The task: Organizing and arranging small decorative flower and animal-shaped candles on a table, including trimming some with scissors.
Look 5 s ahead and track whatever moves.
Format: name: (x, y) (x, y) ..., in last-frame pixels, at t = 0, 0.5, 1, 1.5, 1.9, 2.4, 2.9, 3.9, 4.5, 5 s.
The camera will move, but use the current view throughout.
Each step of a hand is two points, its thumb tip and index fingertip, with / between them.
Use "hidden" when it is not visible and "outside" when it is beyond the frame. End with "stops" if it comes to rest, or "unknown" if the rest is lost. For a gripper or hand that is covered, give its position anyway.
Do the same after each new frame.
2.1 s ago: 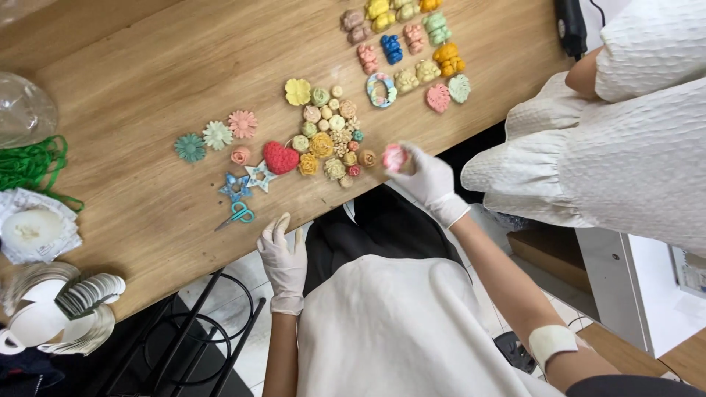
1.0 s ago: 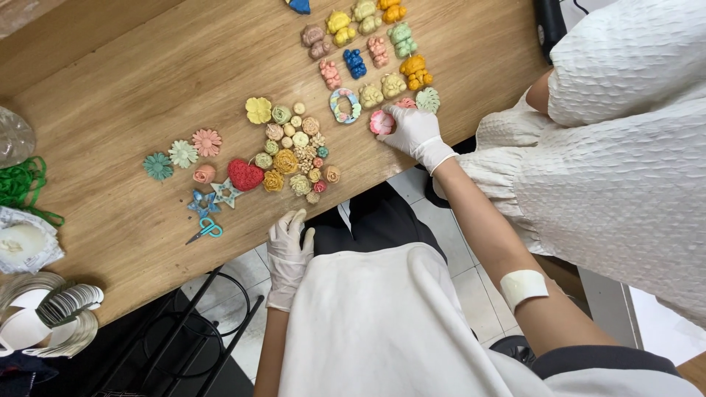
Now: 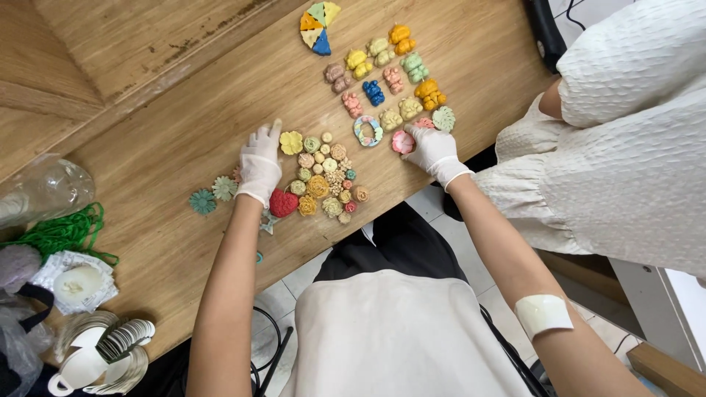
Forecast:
pink and white flower candle: (403, 142) (377, 161) hidden hidden hidden (384, 171) (381, 163) stops
flat yellow flower candle: (291, 142) (282, 144) (388, 150) (404, 152) (408, 152) (408, 150) stops
left hand: (279, 157)/(275, 120) (292, 158)/(276, 125) (389, 163)/(383, 120) (398, 162)/(408, 124) (401, 167)/(410, 124) (392, 185)/(375, 162) (393, 177)/(370, 158) (392, 179)/(368, 166) (375, 222)/(358, 201) (304, 271)/(286, 263)
right hand: (405, 156)/(406, 131) (377, 174)/(382, 152) (396, 197)/(410, 159) (422, 214)/(433, 180) (423, 208)/(430, 174) (411, 169)/(416, 130) (407, 164)/(408, 133) (417, 167)/(427, 155) (416, 178)/(419, 163) (386, 211)/(386, 197)

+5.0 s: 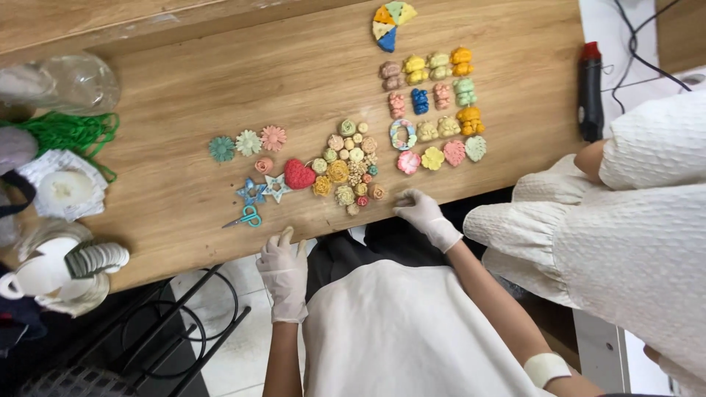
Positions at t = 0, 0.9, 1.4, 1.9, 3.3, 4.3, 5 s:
pink rosebud candle: (264, 165) (264, 165) (264, 165) (264, 165) (261, 169) (296, 115) (287, 105)
tan rosebud candle: (378, 193) (373, 187) (375, 188) (374, 188) (370, 191) (345, 88) (303, 106)
left hand: (305, 242)/(290, 229) (283, 233)/(273, 219) (302, 235)/(291, 224) (316, 235)/(305, 224) (276, 175)/(254, 160) (307, 126)/(291, 104) (287, 168)/(252, 149)
right hand: (396, 210)/(399, 197) (367, 199)/(373, 175) (370, 199)/(375, 178) (374, 203)/(376, 178) (366, 204)/(373, 180) (345, 104)/(350, 79) (312, 123)/(305, 96)

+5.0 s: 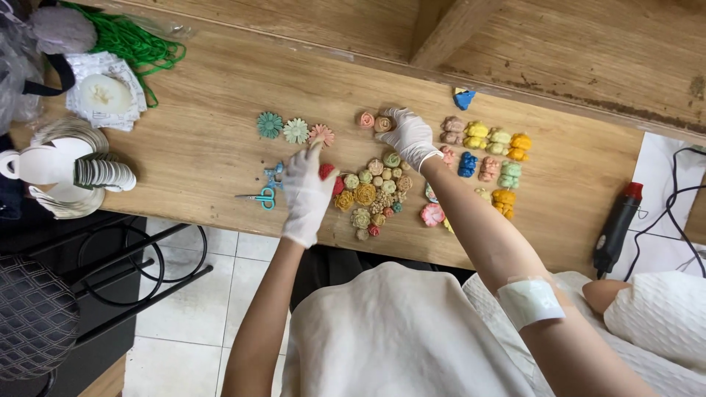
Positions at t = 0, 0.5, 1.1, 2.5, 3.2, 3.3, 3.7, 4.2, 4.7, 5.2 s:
green rosebud candle: (392, 160) (395, 151) (406, 126) stops
blue star candle: (274, 175) (274, 175) (274, 175) (274, 175) (275, 171) (276, 170) (277, 168) (257, 151) (248, 155) (248, 155)
pale blue-white star candle: (312, 182) (312, 182) (312, 182) (312, 182) (317, 183) (317, 182) (302, 174) (283, 161) (276, 159) (276, 159)
red heart candle: (330, 178) (330, 178) (330, 178) (330, 178) (330, 178) (330, 178) (330, 178) (330, 178) (339, 179) (331, 133)
left hand: (338, 173)/(317, 141) (295, 251)/(274, 232) (284, 283)/(263, 271) (295, 208)/(260, 180) (326, 202)/(311, 162) (327, 195)/(314, 160) (309, 186)/(300, 157) (301, 179)/(285, 142) (328, 193)/(348, 157) (332, 153)/(334, 108)
right hand: (380, 140)/(385, 112) (397, 160)/(396, 137) (403, 128)/(404, 113) (398, 237)/(402, 227) (380, 260)/(386, 253) (380, 262)/(386, 255) (377, 262)/(383, 253) (374, 261)/(378, 252) (374, 274)/(380, 263) (383, 285)/(389, 274)

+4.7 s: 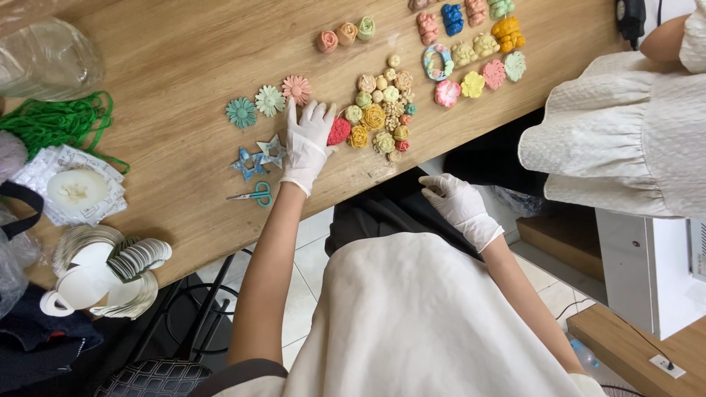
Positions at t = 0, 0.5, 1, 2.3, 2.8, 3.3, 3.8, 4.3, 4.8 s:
red heart candle: (338, 130) (303, 89) (280, 31) (287, 42) stops
golden orange flower candle: (359, 136) (359, 136) (359, 136) (347, 139) (302, 142) (300, 141) (302, 149) stops
cream ruffled flower candle: (384, 142) (384, 142) (384, 142) (378, 144) (328, 137) (324, 132) (324, 142) stops
small beige flower candle: (394, 156) (394, 156) (394, 156) (394, 156) (394, 156) (394, 156) (394, 156) (394, 156) (396, 172)
left hand: (335, 151)/(332, 103) (316, 109)/(290, 62) (294, 49)/(263, 7) (358, 146)/(334, 130) (315, 154)/(292, 133) (315, 155)/(278, 128) (325, 170)/(288, 147) (390, 198)/(382, 183) (408, 178)/(382, 158)
right hand: (424, 194)/(423, 182) (438, 198)/(437, 186) (445, 206)/(445, 194) (384, 155)/(388, 133) (329, 151)/(340, 127) (331, 141)/(334, 123) (388, 194)/(388, 166) (425, 173)/(429, 151) (422, 168)/(417, 130)

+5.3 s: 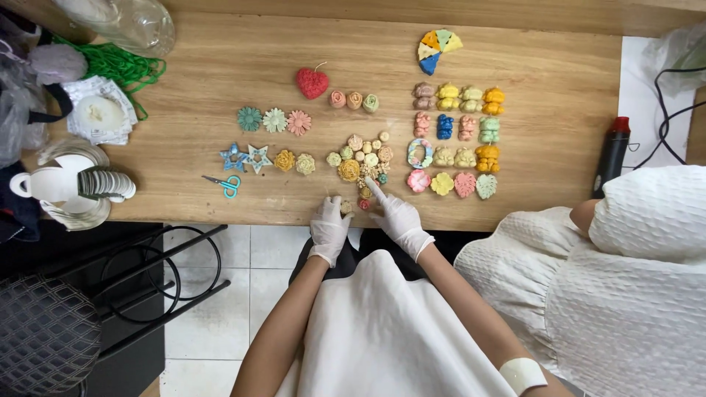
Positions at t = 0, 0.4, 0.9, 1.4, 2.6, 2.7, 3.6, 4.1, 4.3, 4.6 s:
small beige flower candle: (345, 206) (333, 186) (331, 187) (346, 174) stops
teal daisy candle: (248, 118) (248, 118) (248, 118) (248, 118) (254, 108) (254, 103) (490, 220) (495, 210) (495, 210) (502, 212)
left hand: (353, 216)/(339, 200) (340, 193)/(328, 179) (335, 196)/(321, 180) (325, 209)/(319, 195) (267, 123)/(246, 86) (269, 120)/(243, 83) (419, 233)/(424, 188) (408, 242)/(408, 200) stops
right hand: (372, 218)/(369, 179) (376, 222)/(378, 182) (394, 227)/(401, 189) (354, 192)/(360, 161) (373, 225)/(384, 207) (373, 222)/(386, 205) (499, 217)/(499, 214) (505, 210)/(508, 208) (502, 214)/(508, 209) (487, 214)/(518, 210)

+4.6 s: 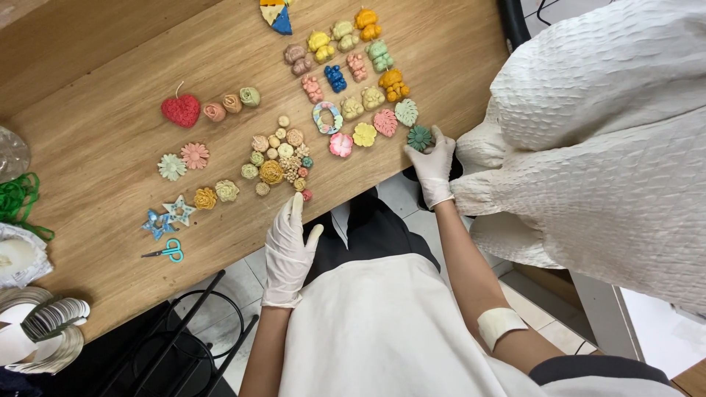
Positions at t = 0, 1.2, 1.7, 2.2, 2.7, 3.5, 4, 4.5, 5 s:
pale green daisy candle: (171, 167) hidden hidden (170, 160) (299, 168) (387, 148) (387, 146) (389, 141) (400, 135)
left hand: (321, 226)/(296, 192) (204, 165)/(165, 137) (212, 163)/(179, 146) (188, 171)/(149, 144) (303, 178)/(286, 143) (325, 214)/(308, 174) (323, 216)/(305, 178) (322, 216)/(302, 179) (251, 190)/(226, 170)
right hand: (408, 147)/(435, 126) (383, 167)/(408, 137) (380, 173)/(398, 146) (373, 175)/(385, 147) (361, 179)/(358, 168) (391, 158)/(397, 152) (379, 159)/(397, 153) (380, 154)/(400, 149) (389, 164)/(412, 156)

